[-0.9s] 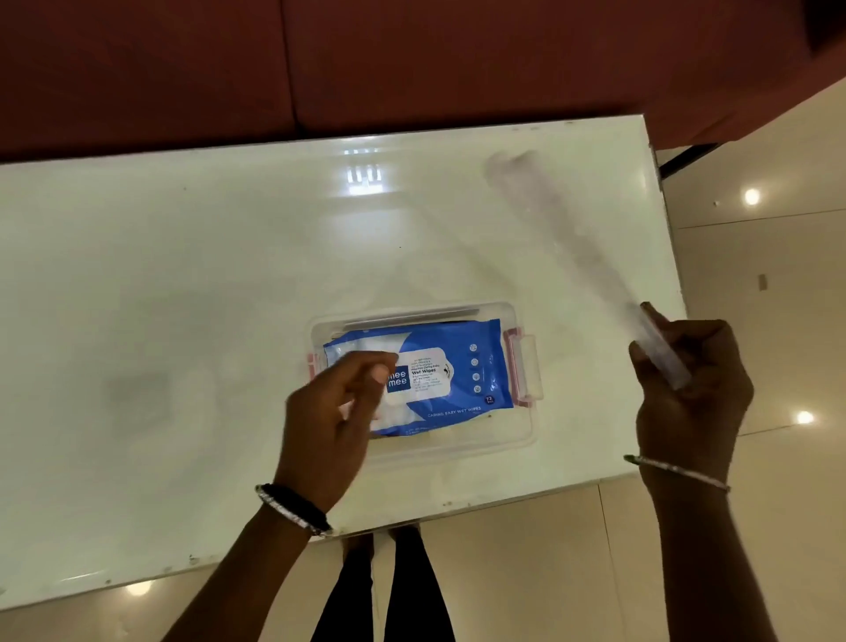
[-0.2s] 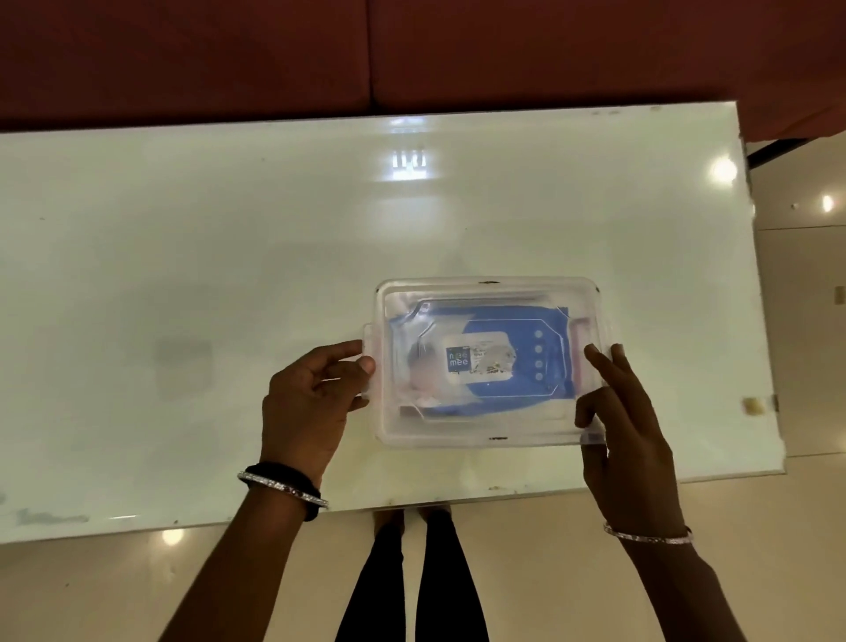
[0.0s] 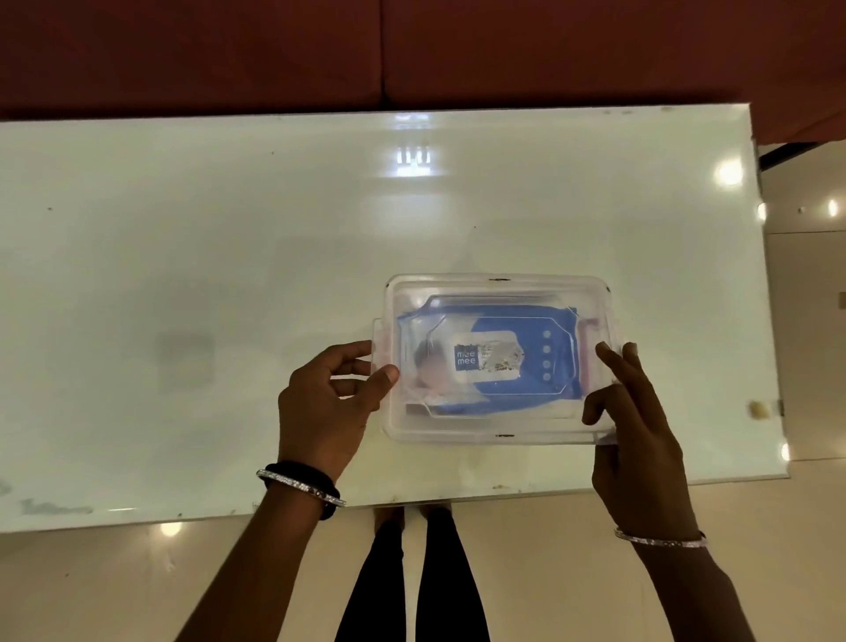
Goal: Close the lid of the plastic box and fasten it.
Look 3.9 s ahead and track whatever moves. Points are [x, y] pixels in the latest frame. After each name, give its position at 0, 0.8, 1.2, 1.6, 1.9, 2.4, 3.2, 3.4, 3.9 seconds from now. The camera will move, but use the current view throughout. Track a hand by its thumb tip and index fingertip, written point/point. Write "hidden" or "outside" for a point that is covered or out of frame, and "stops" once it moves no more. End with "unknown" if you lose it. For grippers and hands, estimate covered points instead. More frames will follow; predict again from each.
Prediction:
clear plastic lid: [498, 359] [498, 363] [497, 365] [499, 364] [499, 364] [496, 364] [420, 289] [410, 281] [409, 285]
clear plastic box with red latches: [492, 364] [495, 367] [496, 369] [496, 368] [498, 367] [495, 368] [424, 295] [416, 288] [415, 291]
left hand: [390, 364]/[373, 346] [399, 380]/[377, 356] [394, 387]/[403, 375] [396, 378]/[377, 350] [395, 376]/[367, 333] [395, 380]/[366, 332] [306, 306]/[279, 265] [300, 295]/[276, 254] [309, 314]/[275, 255]
right hand: [632, 447]/[589, 419] [602, 381]/[629, 353] [605, 382]/[593, 360] [600, 380]/[586, 361] [603, 380]/[594, 359] [591, 379]/[595, 352] [529, 303]/[543, 266] [517, 293]/[529, 261] [511, 296]/[537, 260]

